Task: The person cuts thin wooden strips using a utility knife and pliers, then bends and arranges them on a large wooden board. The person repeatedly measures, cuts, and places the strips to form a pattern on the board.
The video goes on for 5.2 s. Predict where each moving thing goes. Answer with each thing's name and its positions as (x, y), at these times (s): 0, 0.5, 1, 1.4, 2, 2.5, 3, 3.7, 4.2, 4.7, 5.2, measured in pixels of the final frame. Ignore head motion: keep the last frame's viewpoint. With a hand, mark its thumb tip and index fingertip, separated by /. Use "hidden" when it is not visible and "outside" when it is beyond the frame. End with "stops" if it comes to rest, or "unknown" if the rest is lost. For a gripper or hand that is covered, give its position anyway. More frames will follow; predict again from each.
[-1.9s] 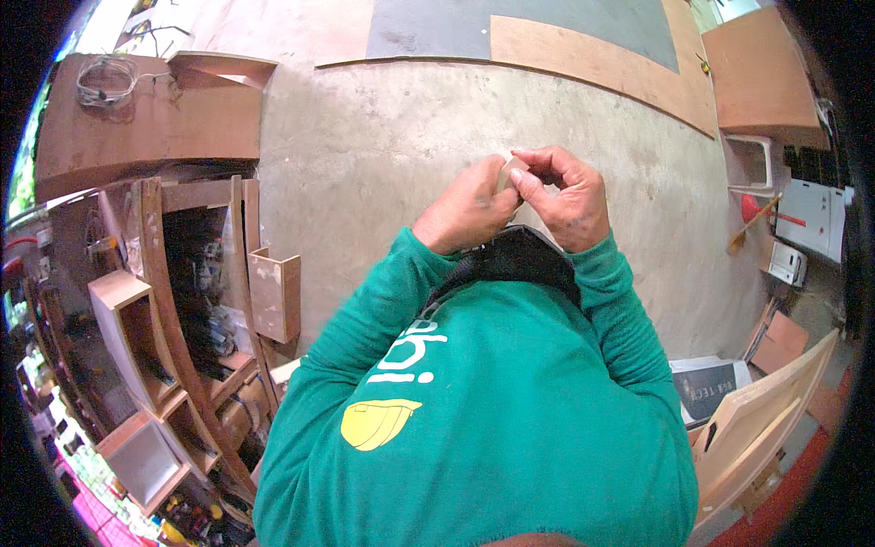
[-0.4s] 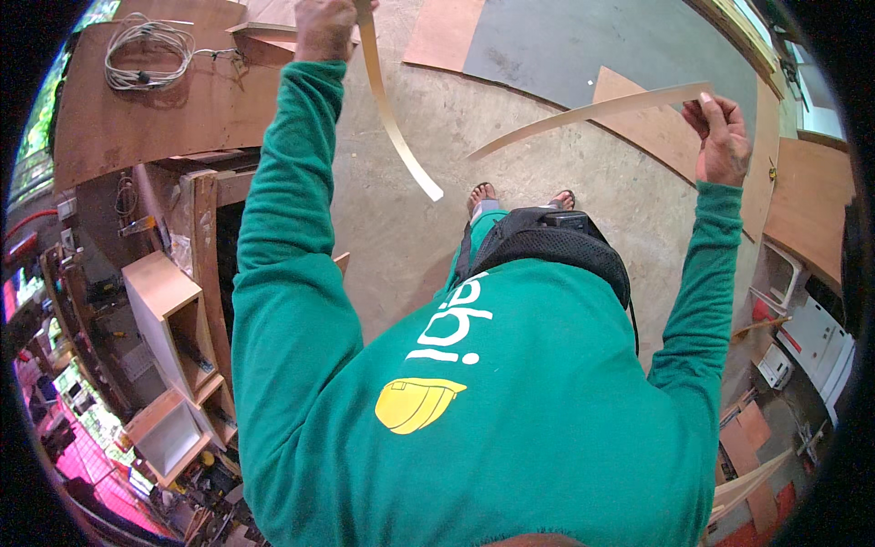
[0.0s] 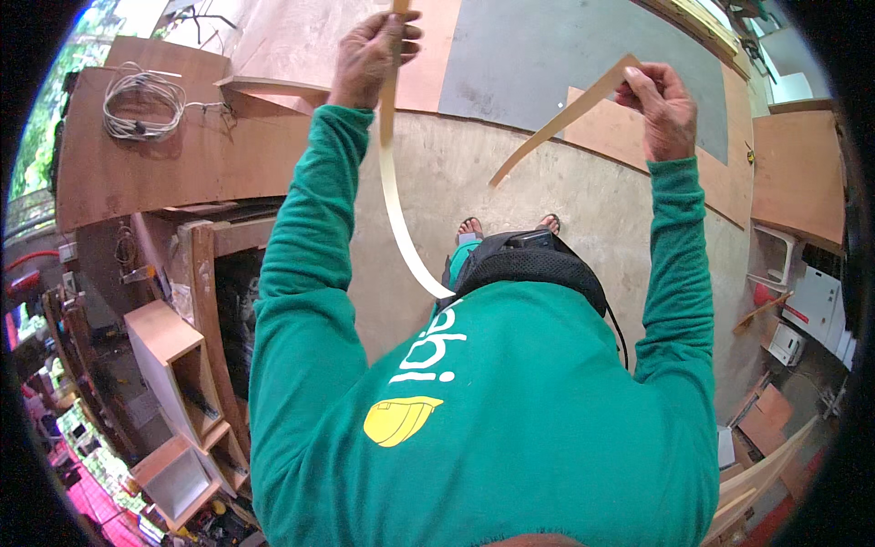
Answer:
thin wooden edging strip: (387, 157) (419, 119) (283, 139) (292, 147) (293, 173) (315, 139) (386, 145) (418, 103) (505, 170) (507, 112) (476, 68)
thin wooden edging strip: (563, 119) (538, 131) (613, 132) (684, 135) (703, 194) (729, 215) (727, 227) (734, 261) (626, 213) (675, 230) (727, 253)
left hand: (394, 17)/(410, 16) (294, 7)/(298, 13) (152, 156)/(155, 161) (162, 189)/(165, 184) (189, 157)/(193, 166) (200, 114)/(231, 105) (322, 62)/(339, 43) (243, 97)/(276, 70) (308, 101)/(338, 85) (306, 60)/(326, 50) (308, 9)/(332, 1)
right hand: (632, 68)/(630, 67) (664, 67)/(658, 50) (753, 142)/(751, 130) (794, 182)/(797, 167) (805, 237)/(812, 230) (806, 255)/(811, 246) (808, 269)/(815, 262) (808, 265)/(792, 217) (593, 199)/(582, 203) (574, 181)/(537, 180) (599, 137)/(610, 132)

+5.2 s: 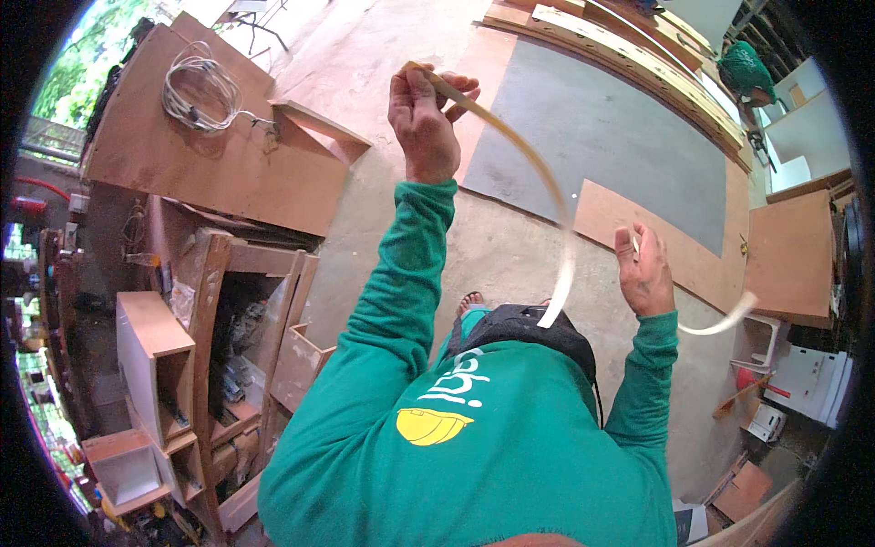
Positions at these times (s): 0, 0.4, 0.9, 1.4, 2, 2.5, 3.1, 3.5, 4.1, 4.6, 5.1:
thin wooden edging strip: (540, 167) (578, 238) (558, 278) (570, 229) (566, 254) (568, 272) (576, 271) (574, 272) (557, 211) (532, 192) (539, 213)
thin wooden edging strip: (711, 328) (609, 262) (591, 271) (590, 254) (612, 199) (593, 284) (576, 278) (575, 279) (560, 219) (536, 198) (542, 219)
left hand: (419, 74)/(438, 74) (563, 173)/(574, 150) (523, 196)/(544, 185) (568, 152)/(583, 154) (565, 170)/(577, 167) (566, 205)/(579, 200) (583, 194)/(571, 190) (577, 187)/(585, 182) (529, 131)/(535, 112) (426, 78)/(430, 63) (419, 77)/(424, 61)
right hand: (619, 235)/(626, 231) (617, 207)/(611, 209) (578, 270)/(587, 264) (561, 251)/(575, 255) (607, 202)/(606, 185) (599, 213)/(598, 190) (597, 200)/(592, 194) (585, 202)/(580, 194) (554, 245)/(571, 211) (608, 290)/(604, 280) (612, 288)/(604, 289)

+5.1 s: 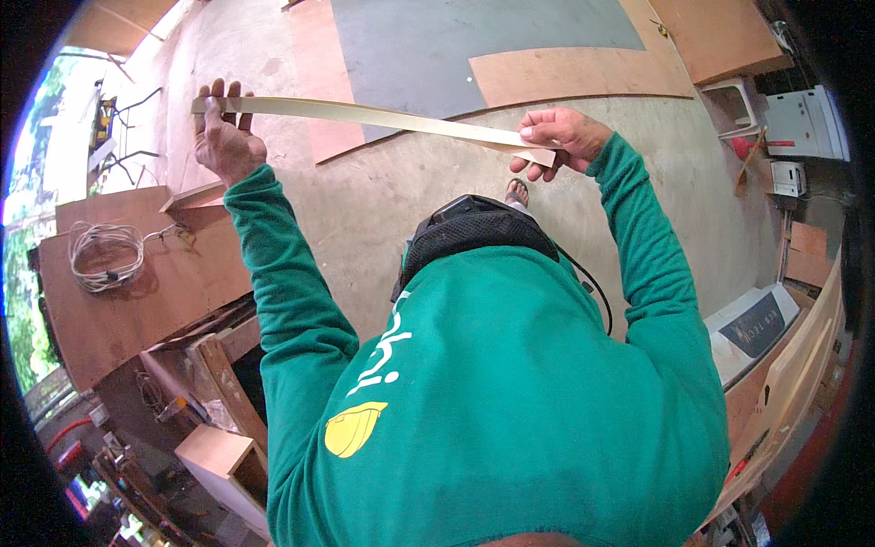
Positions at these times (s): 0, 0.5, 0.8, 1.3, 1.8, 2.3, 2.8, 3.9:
thin wooden edging strip: (390, 119) (351, 157) (365, 196) (343, 202) (394, 164) (375, 161) (345, 226) (412, 157)
thin wooden edging strip: (396, 122) (358, 156) (371, 194) (349, 200) (399, 165) (383, 160) (351, 224) (419, 137)
left hand: (210, 104)/(207, 89) (164, 193)/(163, 199) (151, 250)/(159, 263) (170, 248)/(168, 248) (248, 147)/(230, 136) (219, 177)/(208, 171) (162, 249)/(145, 255) (299, 115)/(309, 87)
right hand: (522, 132)/(519, 139) (507, 171)/(495, 153) (518, 185)/(517, 132) (537, 174)/(524, 152) (567, 191)/(565, 197) (569, 181)/(564, 174) (556, 188)/(564, 180) (456, 132)/(454, 117)

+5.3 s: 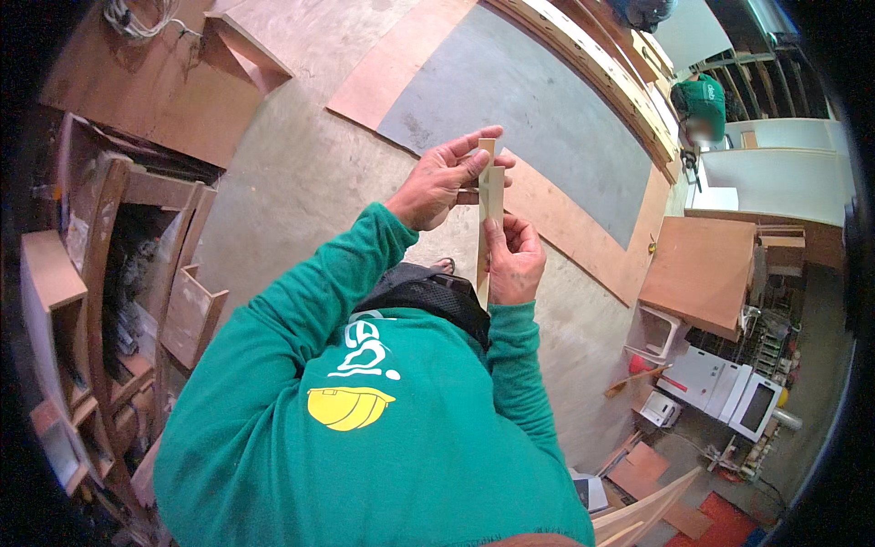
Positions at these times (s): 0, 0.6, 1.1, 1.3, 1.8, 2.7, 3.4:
thin wooden edging strip: (485, 226) (491, 207) (493, 214) (490, 217) (478, 267) (482, 204) (479, 194)
thin wooden edging strip: (495, 219) (492, 215) (499, 227) (496, 230) (478, 274) (483, 209) (481, 198)
left hand: (486, 151)/(499, 138) (485, 159)/(489, 125) (487, 174)/(493, 142) (483, 175)/(486, 146) (502, 184)/(496, 161) (481, 183)/(474, 144) (468, 174)/(466, 140)
right hand: (491, 219)/(497, 221) (486, 221)/(502, 218) (485, 215)/(502, 207) (480, 218)/(499, 214) (487, 220)/(491, 209) (472, 220)/(484, 201) (473, 214)/(480, 197)

